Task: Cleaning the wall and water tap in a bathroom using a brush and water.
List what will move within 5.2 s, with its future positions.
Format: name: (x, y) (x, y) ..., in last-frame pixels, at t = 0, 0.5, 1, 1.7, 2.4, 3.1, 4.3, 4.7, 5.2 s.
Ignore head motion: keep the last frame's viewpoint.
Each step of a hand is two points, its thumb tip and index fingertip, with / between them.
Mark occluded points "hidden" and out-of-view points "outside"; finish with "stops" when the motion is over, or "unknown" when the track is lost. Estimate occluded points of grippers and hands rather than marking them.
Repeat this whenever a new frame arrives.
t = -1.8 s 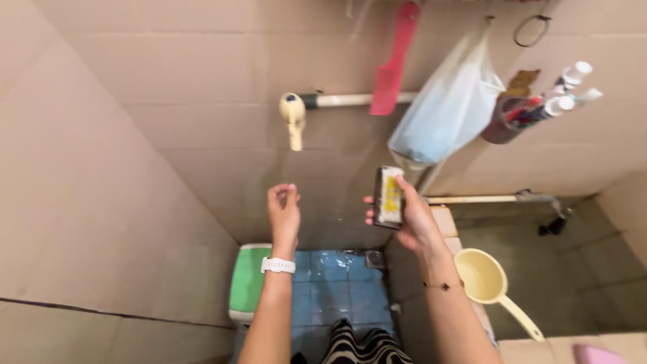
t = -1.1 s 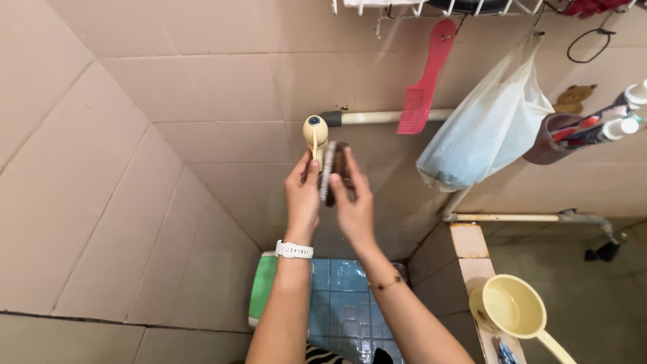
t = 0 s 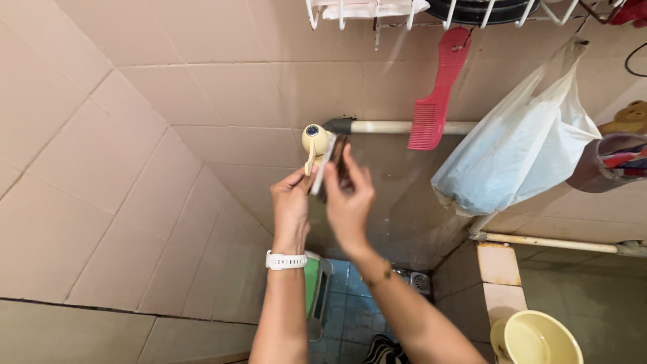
brown scrub brush with white and yellow bristles: (330, 166) (332, 169) (333, 170) (330, 187) (336, 160) (341, 145) (334, 195) (319, 217) (317, 208)
left hand: (316, 168)/(316, 163) (313, 168)/(314, 163) (308, 175)/(311, 165) (284, 168)/(307, 165) (311, 177)/(310, 167) (316, 176)/(313, 161) (305, 183)/(309, 171) (293, 213)/(310, 209) (301, 204)/(305, 197)
right hand: (329, 166)/(347, 145) (330, 173)/(345, 151) (323, 181)/(339, 156) (323, 200)/(319, 183) (332, 169)/(335, 143) (335, 159)/(336, 135) (346, 188)/(343, 171) (339, 214)/(315, 215) (360, 209)/(349, 214)

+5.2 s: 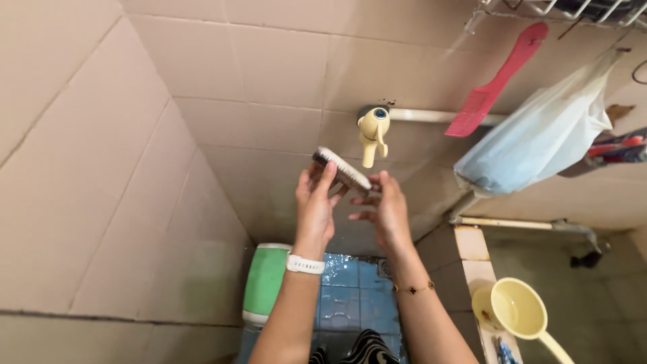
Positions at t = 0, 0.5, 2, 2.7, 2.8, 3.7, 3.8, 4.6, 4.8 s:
brown scrub brush with white and yellow bristles: (342, 171) (364, 156) (349, 159) (352, 151) (350, 139) (341, 97) (351, 96) (350, 80) (358, 132)
left hand: (329, 166)/(326, 160) (353, 135)/(346, 131) (346, 147)/(352, 141) (359, 156)/(337, 136) (354, 143)/(332, 122) (353, 107)/(334, 81) (364, 110)/(347, 78) (362, 97)/(347, 66) (377, 149)/(363, 118)
right hand: (385, 174)/(366, 180) (391, 189)/(394, 163) (369, 206)/(370, 160) (375, 205)/(374, 162) (379, 201)/(371, 162) (381, 138)/(371, 119) (382, 139)/(370, 124) (381, 127)/(368, 111) (375, 129)/(366, 115)

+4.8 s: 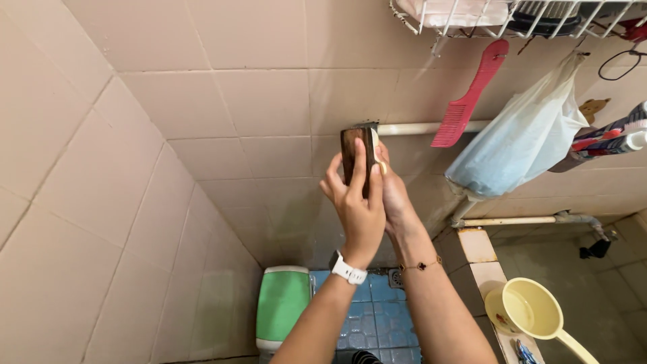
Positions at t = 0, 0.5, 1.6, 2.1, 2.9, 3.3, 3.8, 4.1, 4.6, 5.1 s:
brown scrub brush with white and yellow bristles: (359, 157) (354, 147) (347, 172) (337, 151) (340, 143) (341, 144) (340, 138) (348, 144) (345, 166) (318, 173)
left hand: (379, 171)/(362, 143) (373, 162)/(358, 134) (347, 179)/(331, 158) (338, 154)/(334, 140) (355, 156)/(328, 134) (353, 156)/(328, 135) (350, 144)/(328, 129) (351, 146)/(330, 133) (353, 167)/(324, 159) (328, 179)/(301, 174)
right hand: (373, 152)/(362, 139) (377, 154)/(363, 139) (373, 159)/(359, 151) (375, 158)/(350, 161) (376, 150)/(353, 150) (375, 147)/(354, 145) (378, 147)/(358, 142) (380, 142)/(361, 138) (369, 153)/(353, 148) (345, 175)/(342, 156)

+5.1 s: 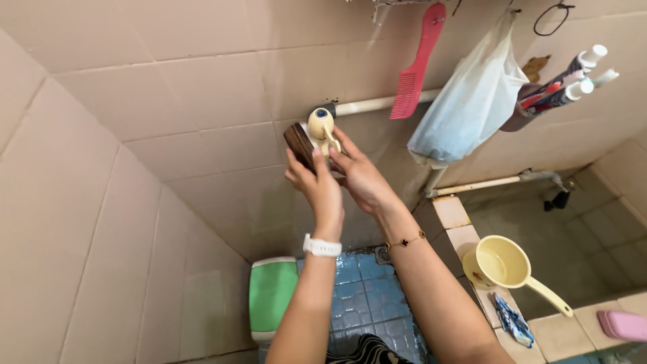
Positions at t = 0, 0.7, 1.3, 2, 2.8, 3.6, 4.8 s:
brown scrub brush with white and yellow bristles: (305, 148) (374, 183) (361, 172) (370, 166) (350, 181) (332, 214) (213, 318)
left hand: (316, 153)/(287, 150) (360, 187)/(362, 157) (354, 148)/(362, 136) (347, 150)/(361, 139) (330, 149)/(349, 139) (302, 219)/(293, 205) outside
right hand: (333, 148)/(329, 128) (374, 170)/(375, 166) (341, 179)/(367, 153) (364, 165)/(373, 154) (365, 162)/(345, 162) (341, 200)/(340, 187) (219, 302)/(213, 295)

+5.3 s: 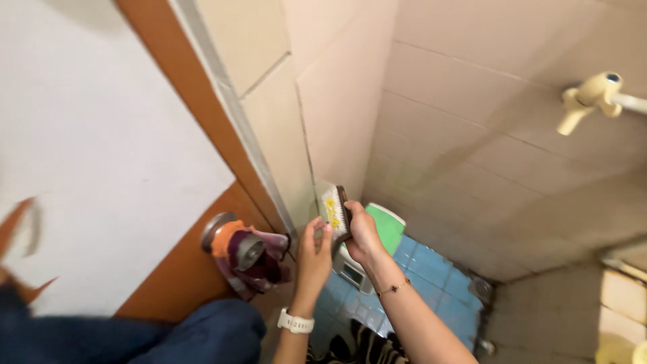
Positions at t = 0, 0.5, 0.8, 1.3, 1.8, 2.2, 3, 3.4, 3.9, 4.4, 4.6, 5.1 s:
brown scrub brush with white and yellow bristles: (337, 212) (335, 215) (298, 182) (285, 151) (291, 171) (293, 164) (304, 164) (292, 112) (393, 248) outside outside outside
left hand: (329, 228)/(322, 219) (313, 230)/(311, 224) (296, 244)/(292, 234) (284, 227)/(280, 213) (287, 223)/(281, 206) (294, 225)/(286, 207) (290, 228)/(279, 204) (297, 235)/(287, 209) (384, 259)/(382, 238) (516, 331)/(511, 319) outside (570, 361)/(559, 343)
right hand: (349, 204)/(338, 205) (351, 201)/(347, 200) (302, 169)/(299, 172) (286, 144)/(300, 128) (297, 167)/(308, 159) (296, 159)/(307, 149) (305, 162)/(319, 149) (283, 120)/(309, 88) (404, 236)/(391, 234) outside outside outside

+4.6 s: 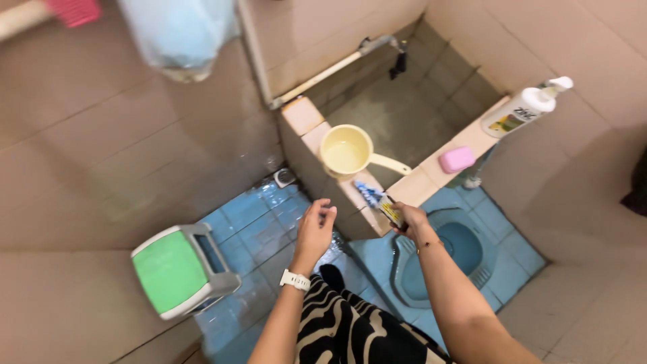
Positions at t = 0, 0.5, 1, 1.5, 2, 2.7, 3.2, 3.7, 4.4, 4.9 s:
brown scrub brush with white and yellow bristles: (392, 211) (395, 198) hidden hidden hidden hidden hidden hidden hidden hidden
pale yellow plastic water dipper: (346, 152) (346, 152) (342, 149) (273, 167) (139, 248) outside hidden hidden hidden outside
left hand: (333, 208)/(327, 201) (337, 180)/(326, 173) (329, 169)/(324, 170) (267, 182)/(264, 187) (142, 232)/(160, 241) outside outside outside outside outside
right hand: (391, 205)/(391, 212) (396, 197)/(411, 199) (371, 155)/(371, 148) (281, 186)/(283, 178) (211, 215)/(201, 181) outside unknown

